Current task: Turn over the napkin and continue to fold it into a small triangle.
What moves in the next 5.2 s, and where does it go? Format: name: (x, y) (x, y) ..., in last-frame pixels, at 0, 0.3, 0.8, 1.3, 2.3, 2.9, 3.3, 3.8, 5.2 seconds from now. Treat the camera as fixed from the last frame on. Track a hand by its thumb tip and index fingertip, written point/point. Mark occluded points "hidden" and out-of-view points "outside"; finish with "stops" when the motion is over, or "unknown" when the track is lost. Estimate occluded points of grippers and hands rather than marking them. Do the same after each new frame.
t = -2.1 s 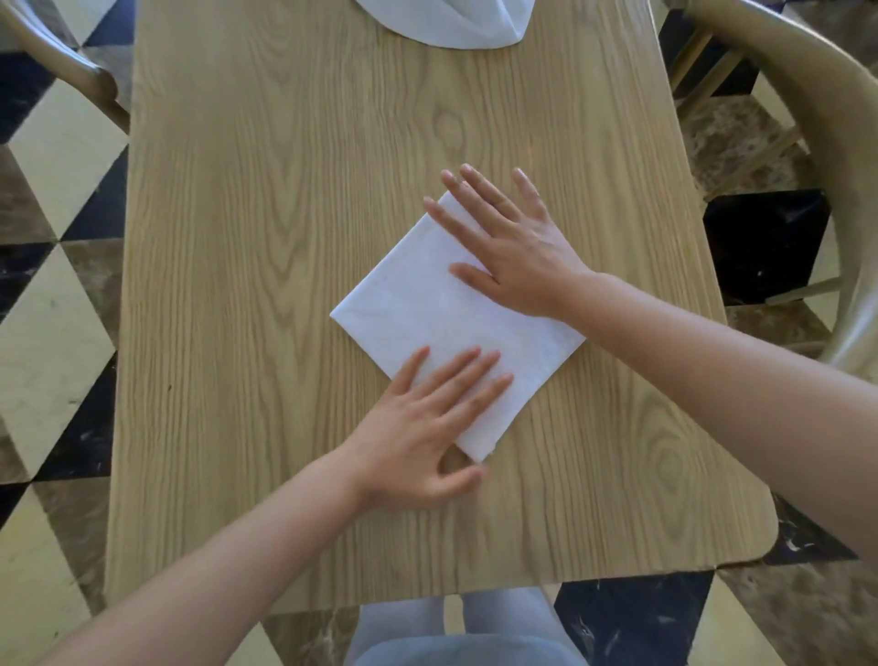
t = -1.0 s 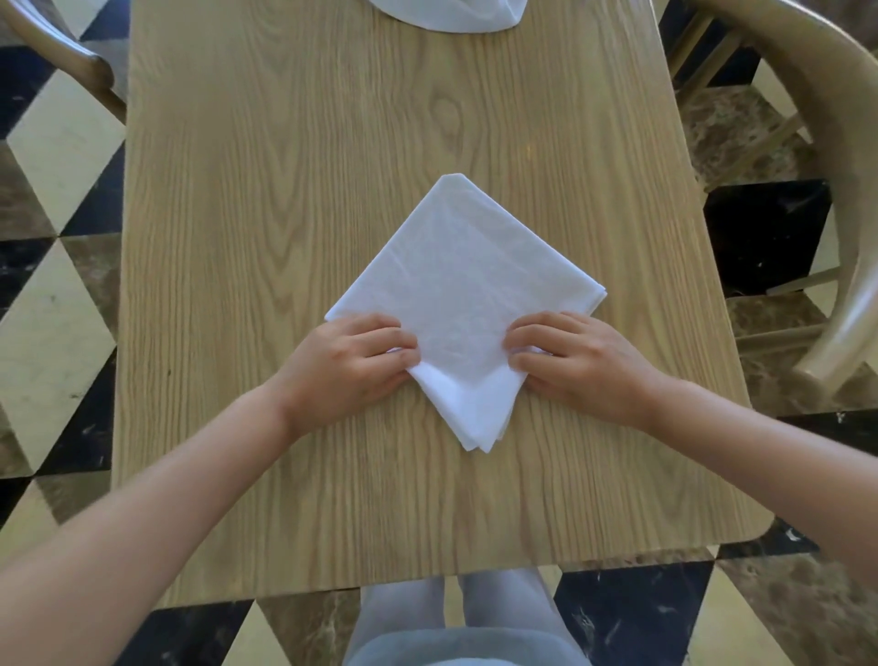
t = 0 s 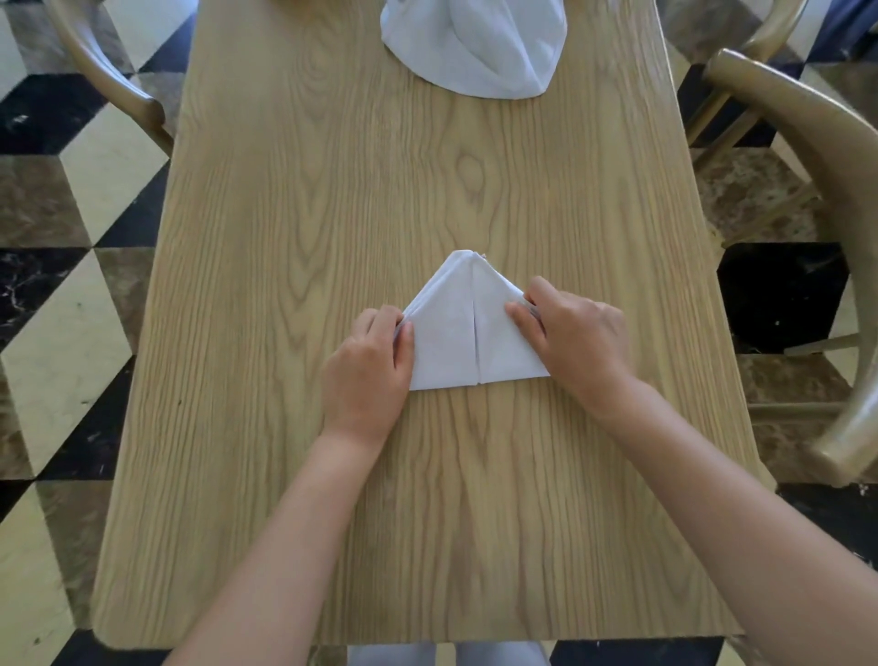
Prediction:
white cloth napkin: (471, 330) (468, 327) (496, 337) (491, 335) (441, 337) (447, 382) (491, 367) (518, 357) (457, 375)
left hand: (401, 323)/(397, 335) (397, 323)/(391, 336) (489, 316)/(490, 261) (489, 312)/(492, 261) (387, 308)/(364, 260) (337, 415)/(308, 365) (486, 360)/(468, 295) (492, 356)/(460, 297) (459, 278)/(460, 313)
right hand: (517, 300)/(548, 316) (511, 289)/(538, 305) (528, 310)/(561, 318) (503, 321)/(513, 273) (450, 292)/(449, 245) (453, 335)/(449, 285) (523, 333)/(535, 287) (596, 353)/(605, 331) (462, 399)/(455, 385)

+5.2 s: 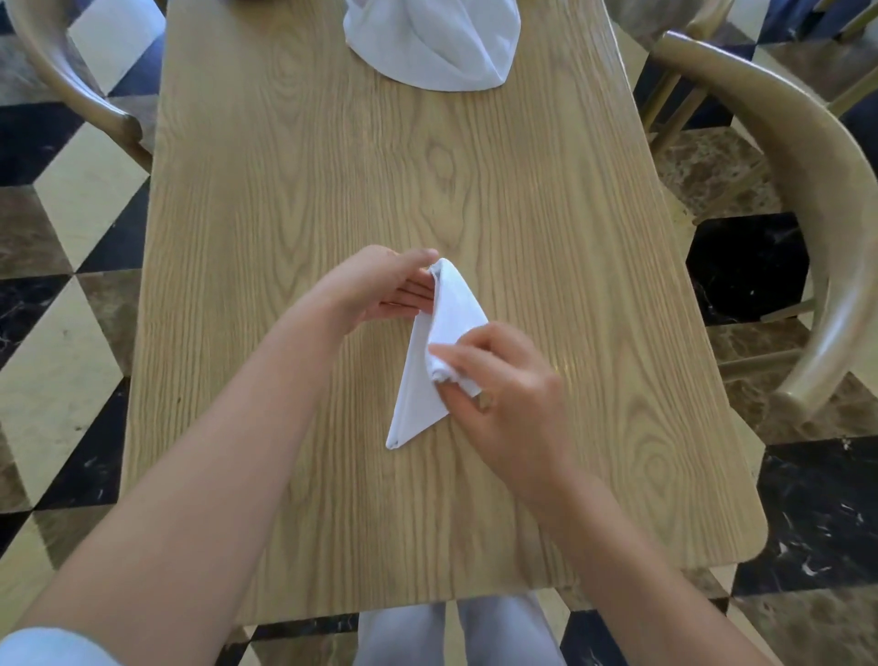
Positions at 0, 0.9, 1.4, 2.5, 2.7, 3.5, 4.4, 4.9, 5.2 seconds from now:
white cloth napkin: (442, 346) (436, 374) (449, 397) (450, 400) (438, 410) (434, 412) (352, 179) (244, 50) (222, 26)
left hand: (436, 258)/(440, 292) (419, 374)/(418, 361) (370, 427)/(373, 430) (461, 420)/(417, 360) (441, 436)/(394, 362) (446, 458)/(377, 373) (268, 245)/(241, 209) (272, 251)/(243, 212) (274, 255)/(246, 213)
right hand: (446, 363)/(438, 350) (438, 318)/(420, 300) (461, 310)/(474, 314) (496, 347)/(522, 359) (498, 362)/(489, 354) (469, 411)/(468, 347) (354, 227)/(356, 165) (250, 98)/(247, 48) (239, 83)/(223, 41)

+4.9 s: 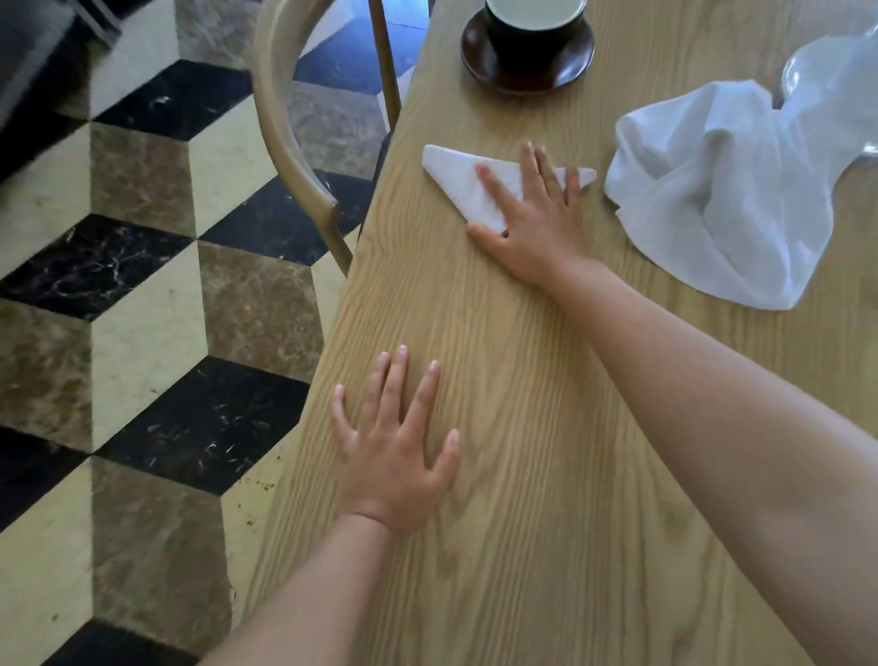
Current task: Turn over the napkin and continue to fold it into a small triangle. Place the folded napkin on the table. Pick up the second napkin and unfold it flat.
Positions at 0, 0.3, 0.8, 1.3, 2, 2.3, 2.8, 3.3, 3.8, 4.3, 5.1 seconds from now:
white cloth napkin: (494, 184) (485, 159) (487, 130) (502, 131) stops
white cloth napkin: (734, 185) (734, 185) (734, 185) (766, 207) (686, 614) outside outside outside outside outside hidden
left hand: (450, 430)/(430, 364) (451, 433)/(431, 366) (450, 432)/(430, 367) (450, 429)/(431, 364) (514, 537)/(493, 492) outside unknown
right hand: (472, 223)/(487, 165) (468, 206)/(466, 155) (476, 170)/(467, 130) (627, 190)/(678, 138) (621, 634)/(589, 575) outside outside unknown

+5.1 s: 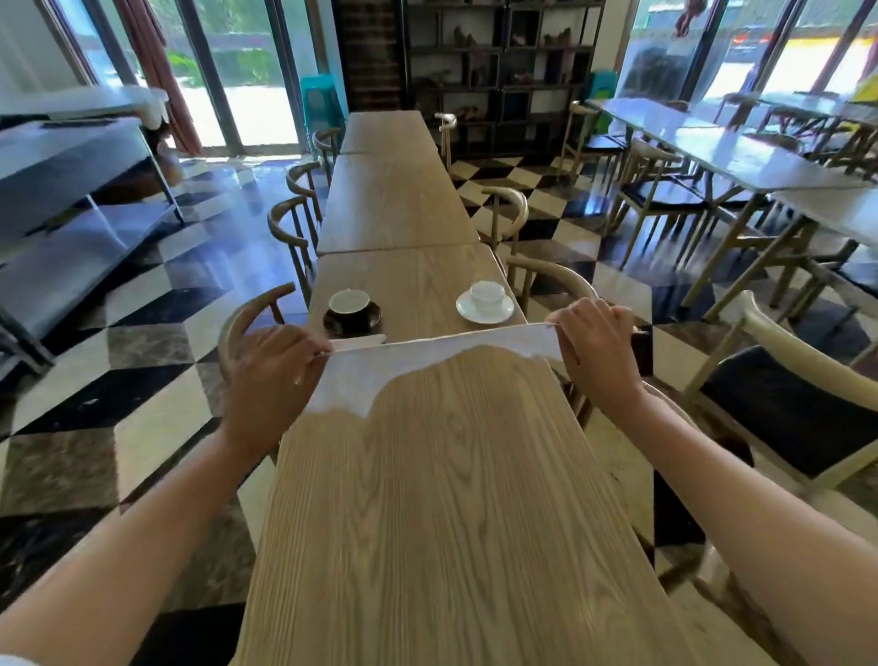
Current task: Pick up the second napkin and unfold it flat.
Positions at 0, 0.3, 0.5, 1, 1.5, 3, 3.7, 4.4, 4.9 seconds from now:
white cloth napkin: (432, 353) (444, 448) (459, 487) (462, 513) (461, 511) (456, 511) (462, 519) (463, 505) (461, 506)
left hand: (321, 345)/(320, 351) (372, 530)/(372, 534) (379, 608)/(381, 615) outside/(384, 650) (438, 599)/(419, 552) (389, 428)/(382, 432) (398, 442)/(390, 416) (473, 534)/(459, 501) (396, 603)/(366, 572)
right hand: (560, 331)/(557, 329) (577, 495)/(561, 497) (581, 573)/(565, 573) (576, 633)/(560, 601) (527, 580)/(525, 537) (446, 461)/(447, 433) (465, 450)/(463, 423) (496, 512)/(489, 479) (608, 631)/(577, 570)

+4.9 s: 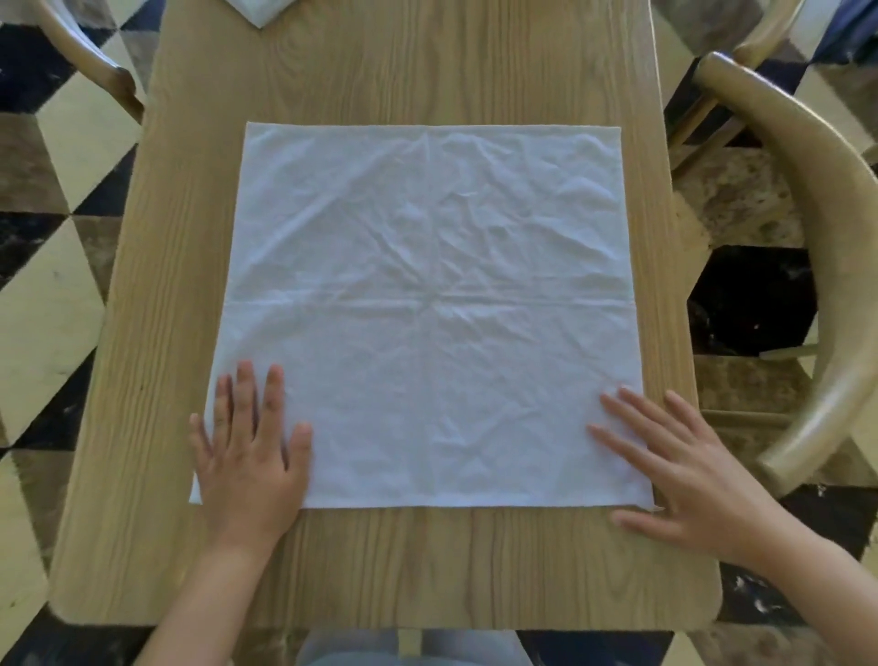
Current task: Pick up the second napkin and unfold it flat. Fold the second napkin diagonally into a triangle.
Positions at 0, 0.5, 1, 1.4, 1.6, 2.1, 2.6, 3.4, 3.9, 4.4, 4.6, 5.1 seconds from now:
white cloth napkin: (428, 305) (417, 303) (354, 274) (318, 244) (307, 250) (312, 259) (305, 257) (316, 235) (322, 236) (344, 217) (345, 235) (327, 214)
left hand: (304, 422)/(269, 371) (301, 420)/(264, 368) (248, 418)/(271, 407) (206, 437)/(191, 423) (198, 447)/(196, 454) (188, 466)/(197, 490) (178, 479)/(192, 495) (206, 480)/(192, 493) (185, 471)/(174, 463) (288, 378)/(239, 334) stops
right hand: (606, 509)/(588, 420) (567, 345)/(551, 341) (360, 156)/(319, 131) (263, 85)/(266, 84) (254, 104)/(271, 108) (261, 117)/(280, 125) (260, 106)/(276, 116) (213, 448)/(192, 397) (248, 274)/(231, 221) (260, 273)/(234, 227) (260, 169)/(262, 122) (359, 270)/(334, 224)

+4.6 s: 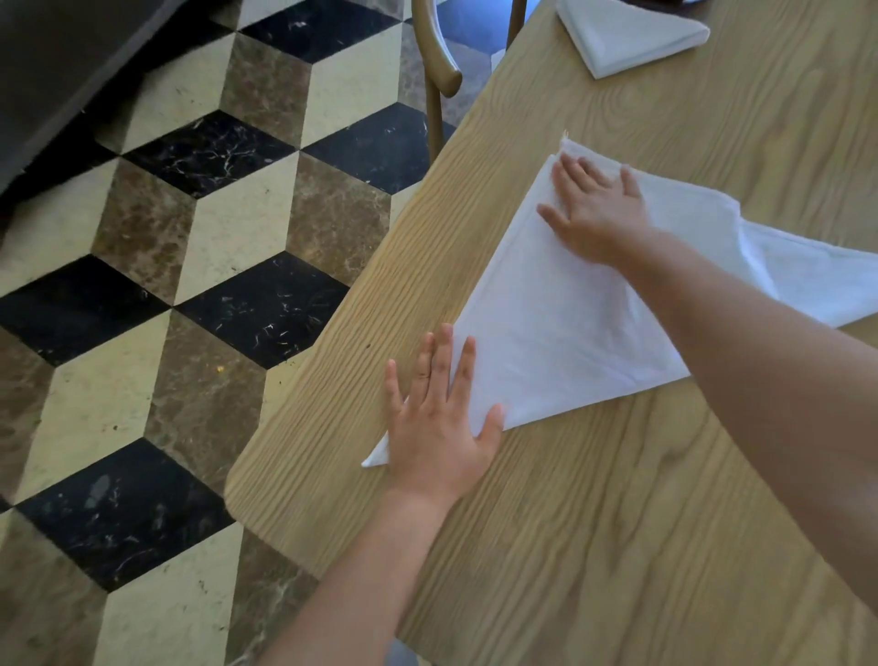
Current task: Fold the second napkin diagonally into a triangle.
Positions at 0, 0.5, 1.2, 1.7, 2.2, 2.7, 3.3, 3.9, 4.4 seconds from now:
white cloth napkin: (604, 295) (608, 273) (619, 283) (655, 375) (664, 520) (642, 504) (636, 474) (651, 474) (646, 483)
left hand: (496, 404)/(465, 340) (493, 403)/(464, 338) (494, 403)/(465, 339) (486, 430)/(485, 356) (541, 443)/(552, 366) (572, 440)/(569, 365) (589, 448)/(600, 378) (621, 448)/(648, 404) (582, 442)/(603, 378)
right hand: (546, 201)/(563, 159) (607, 336)/(597, 281) (663, 331)/(677, 269) (735, 443)/(796, 397) (766, 502)/(835, 476) (804, 347)/(797, 368) (766, 327)/(773, 350) (647, 534)/(674, 482) outside/(867, 634)

